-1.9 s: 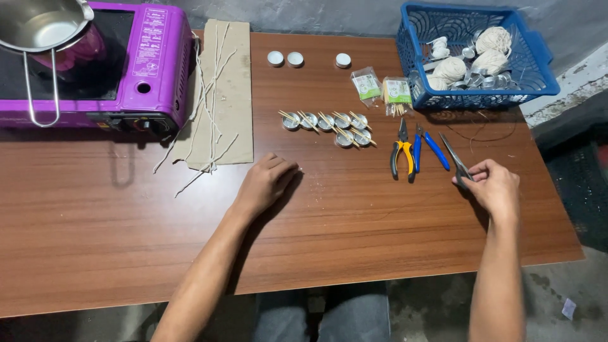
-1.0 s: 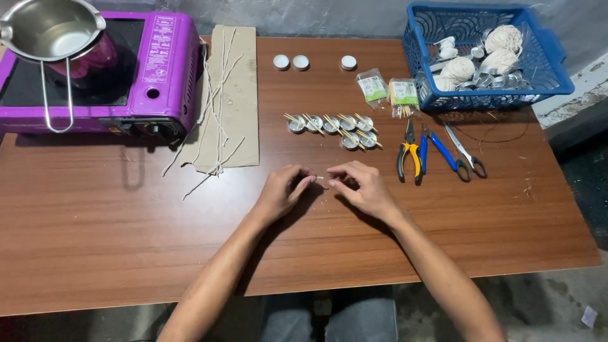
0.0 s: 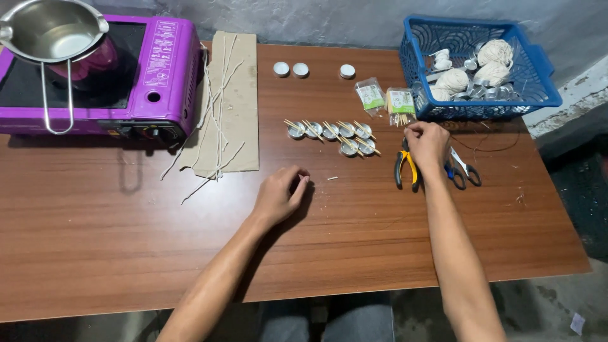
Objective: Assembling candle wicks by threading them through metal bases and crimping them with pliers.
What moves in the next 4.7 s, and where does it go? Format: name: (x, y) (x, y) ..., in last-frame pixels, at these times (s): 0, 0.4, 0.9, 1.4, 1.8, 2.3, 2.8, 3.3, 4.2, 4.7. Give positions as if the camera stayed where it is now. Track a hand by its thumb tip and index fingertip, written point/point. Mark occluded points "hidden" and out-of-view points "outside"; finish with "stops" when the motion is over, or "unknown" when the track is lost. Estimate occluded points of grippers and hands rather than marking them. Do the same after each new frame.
pair of wooden toothpicks: hidden hidden hidden (405, 136) (335, 171) (322, 179) stops
left hand: (307, 179)/(308, 174) (306, 182)/(308, 176) (306, 182)/(306, 178) (307, 180)/(306, 177) (309, 179)/(311, 168) (310, 180)/(312, 177) (311, 179)/(314, 175) (316, 186)/(319, 180) stops
right hand: (406, 133)/(408, 130) (398, 124)/(404, 123) (402, 127)/(405, 125) (407, 148)/(414, 151) (350, 176)/(354, 172) (335, 183)/(341, 179) (335, 176)/(332, 172) stops

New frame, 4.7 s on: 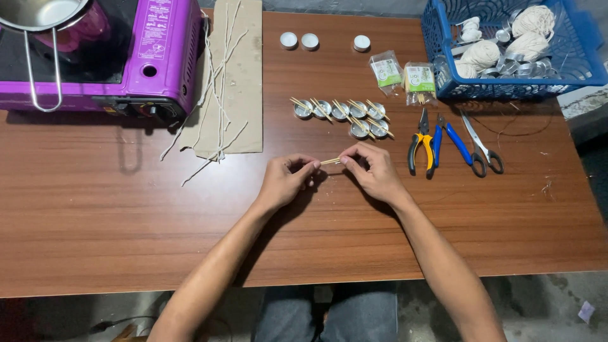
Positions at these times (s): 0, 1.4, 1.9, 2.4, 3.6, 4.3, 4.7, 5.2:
right hand: (342, 158)/(339, 157) (345, 156)/(342, 155) (336, 161)/(332, 157) (336, 165)/(331, 157) (336, 167)/(332, 164) stops

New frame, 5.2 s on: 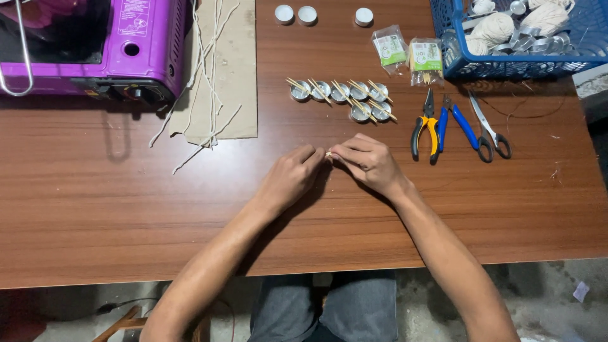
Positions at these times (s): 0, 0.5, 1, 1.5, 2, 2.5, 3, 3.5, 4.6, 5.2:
pair of wooden toothpicks: (329, 155) (333, 153) (339, 162) (334, 155) (331, 158) (331, 160) (332, 163) stops
left hand: (321, 161)/(325, 159) (317, 164)/(323, 161) (327, 170)/(327, 170) (324, 166)/(323, 165) (322, 167)/(323, 166) (322, 171)/(326, 168) (324, 173)/(328, 171) (326, 172)/(330, 170) stops
right hand: (331, 154)/(329, 152) (349, 155)/(345, 141) (397, 204)/(395, 199) (355, 167)/(355, 161) (339, 161)/(335, 153) (336, 165)/(331, 155) (338, 167)/(335, 156) stops

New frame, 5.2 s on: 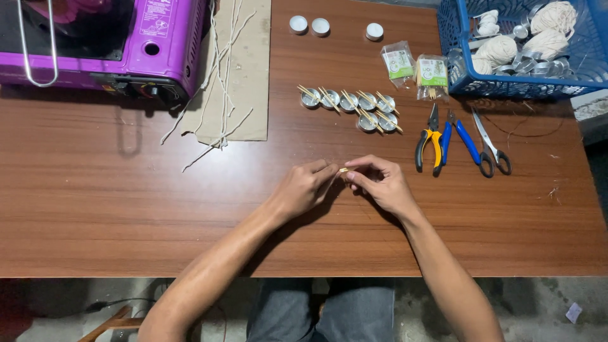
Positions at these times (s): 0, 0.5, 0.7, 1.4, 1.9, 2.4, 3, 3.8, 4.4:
pair of wooden toothpicks: (344, 170) (342, 172) (345, 172) (345, 173) (346, 173) (352, 175) (349, 175) (347, 181) (347, 183)
left hand: (333, 177)/(340, 173) (334, 179)/(341, 176) (333, 179)/(343, 174) (337, 181)/(345, 178) (335, 179)/(341, 179) (336, 183)/(340, 182) (340, 174)/(348, 174) (338, 180)/(347, 182) (340, 183)/(350, 184)
right hand: (347, 176)/(346, 163) (350, 177)/(345, 168) (350, 179)/(346, 165) (346, 178)/(344, 167) (349, 177)/(347, 168) (348, 181)/(349, 172) (346, 179)/(344, 173) (347, 182)/(341, 179) (348, 186)/(342, 183)

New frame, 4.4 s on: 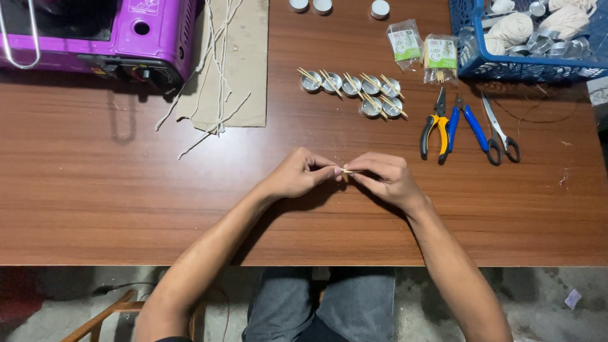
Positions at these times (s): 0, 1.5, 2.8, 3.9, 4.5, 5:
blue-handled wire cutters: (462, 119) (462, 119) (462, 119) (462, 118) (484, 127) (389, 172)
pair of wooden toothpicks: (349, 171) (347, 166) (348, 154) stops
left hand: (341, 171)/(351, 172) (336, 168)/(344, 172) (338, 157)/(345, 156) stops
right hand: (349, 174)/(343, 171) (351, 177)/(355, 176) (369, 182)/(362, 172) (452, 128)/(476, 119) (476, 136)/(491, 128) (376, 179)/(386, 158)

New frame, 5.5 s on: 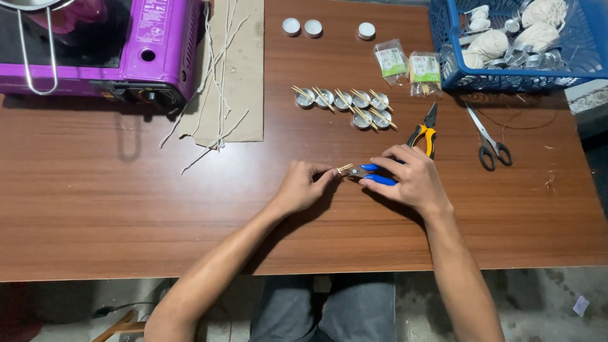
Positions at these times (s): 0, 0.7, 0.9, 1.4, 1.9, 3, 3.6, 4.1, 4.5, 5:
blue-handled wire cutters: (373, 174) (372, 173) (372, 174) (367, 174) (371, 172) (459, 148) (457, 154) stops
right hand: (363, 180)/(373, 163) (362, 180)/(373, 165) (361, 181)/(373, 166) (359, 180)/(372, 167) (363, 176)/(376, 163) (452, 151)/(472, 145) (383, 173)/(387, 174) (450, 131)/(455, 125) (344, 172)/(341, 167) (344, 174)/(343, 172)

